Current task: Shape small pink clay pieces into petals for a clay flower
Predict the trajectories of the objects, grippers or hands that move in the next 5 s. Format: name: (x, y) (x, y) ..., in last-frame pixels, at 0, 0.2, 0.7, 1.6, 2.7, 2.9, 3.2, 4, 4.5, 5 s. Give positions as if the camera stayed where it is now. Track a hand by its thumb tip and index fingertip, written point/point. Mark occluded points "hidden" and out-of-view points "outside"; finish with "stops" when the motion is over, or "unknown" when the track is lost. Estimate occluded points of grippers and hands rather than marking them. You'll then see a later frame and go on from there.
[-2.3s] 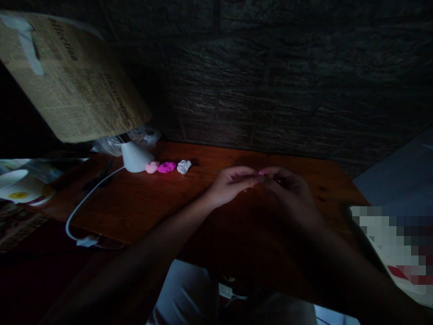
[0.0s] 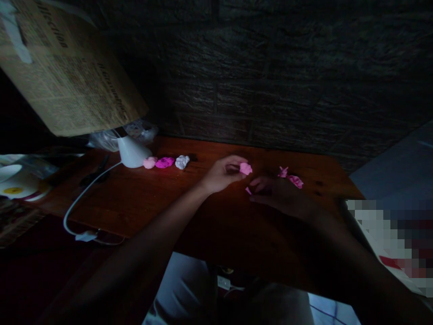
pink clay lump: (246, 169) (249, 171) (249, 170) (240, 161) (232, 176) (232, 176) (232, 176) hidden hidden hidden
small pink clay petal piece: hidden hidden hidden (267, 164) (258, 170) (259, 171) (257, 172) stops
left hand: (247, 176)/(247, 164) (251, 182)/(252, 169) (254, 179)/(252, 169) (241, 162)/(240, 156) (255, 176)/(259, 168) (255, 177)/(259, 170) (256, 179)/(259, 171) (253, 174)/(256, 170) (253, 174)/(254, 172) (257, 180)/(255, 178)
right hand: (249, 196)/(249, 193) (255, 174)/(252, 177) (255, 177)/(249, 175) (267, 165)/(265, 160) (256, 170)/(252, 175) (254, 172)/(253, 178) (253, 173)/(255, 180) (255, 173)/(253, 178) stops

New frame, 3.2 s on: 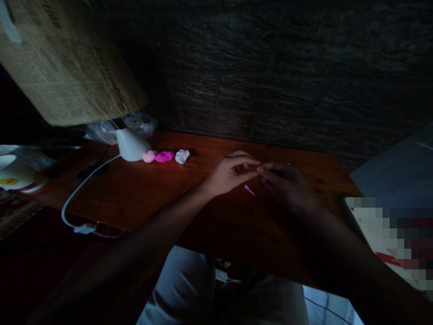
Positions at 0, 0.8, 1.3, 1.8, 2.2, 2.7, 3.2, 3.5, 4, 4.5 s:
left hand: (258, 175)/(261, 167) (255, 171)/(258, 166) (255, 170)/(256, 169) (259, 176)/(257, 175) (257, 176)/(256, 176) (261, 177)/(259, 174) (259, 168)/(259, 165) (260, 166)/(262, 165) (259, 170)/(260, 167) (257, 168)/(258, 169)

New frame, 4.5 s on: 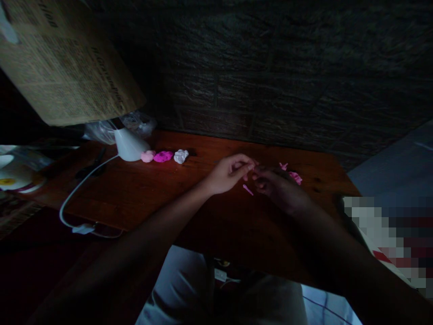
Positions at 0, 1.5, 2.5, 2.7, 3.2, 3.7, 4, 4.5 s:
left hand: (255, 167)/(256, 168) (247, 167)/(249, 159) (250, 174)/(256, 169) (239, 162)/(244, 152) (235, 171)/(237, 167) (235, 172)/(238, 173) (234, 171)/(237, 173) (236, 174)/(237, 168)

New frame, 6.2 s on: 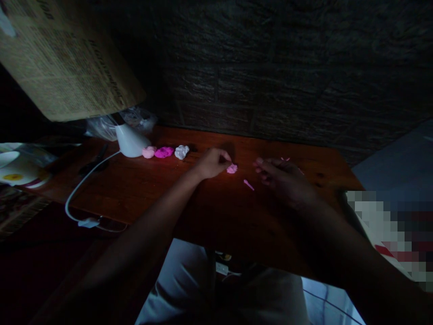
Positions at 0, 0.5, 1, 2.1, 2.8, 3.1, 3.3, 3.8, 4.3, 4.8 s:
pink clay lump: (232, 169) (232, 169) (236, 169) (237, 169) (243, 171) (239, 163) (237, 164) (237, 162) (230, 162) (226, 158)
left hand: (231, 163)/(233, 164) (234, 165)/(234, 167) (237, 170)/(240, 166) (237, 169)/(242, 167) (242, 170)/(245, 171) (239, 165)/(244, 159) (239, 168)/(242, 162) (236, 161)/(240, 161) (231, 161)/(233, 166) (240, 154)/(238, 150)
right hand: (257, 159)/(255, 167) (252, 163)/(253, 171) (254, 163)/(255, 171) (252, 164)/(255, 172) stops

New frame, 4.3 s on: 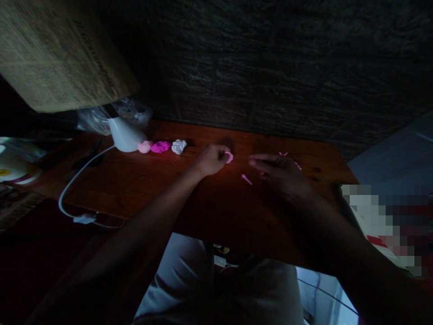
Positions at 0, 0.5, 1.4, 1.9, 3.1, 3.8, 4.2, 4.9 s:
left hand: (229, 155)/(231, 161) (238, 148)/(236, 145) (253, 162)/(255, 160) (251, 160)/(253, 160) (250, 158)/(249, 161) (251, 160)/(255, 157) stops

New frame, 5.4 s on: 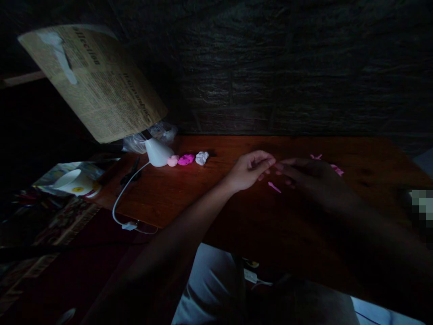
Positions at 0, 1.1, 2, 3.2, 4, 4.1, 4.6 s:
left hand: (276, 160)/(275, 164) (282, 158)/(281, 165) (281, 157)/(282, 167) (276, 152)/(278, 159) (275, 157)/(272, 165) (275, 160)/(272, 166) (274, 189)/(276, 182)
right hand: (274, 165)/(273, 172) (282, 158)/(276, 162) (280, 162)/(274, 162) (280, 160)/(276, 165) (287, 163)/(288, 156) (287, 163)/(289, 162) (281, 163)/(275, 158)

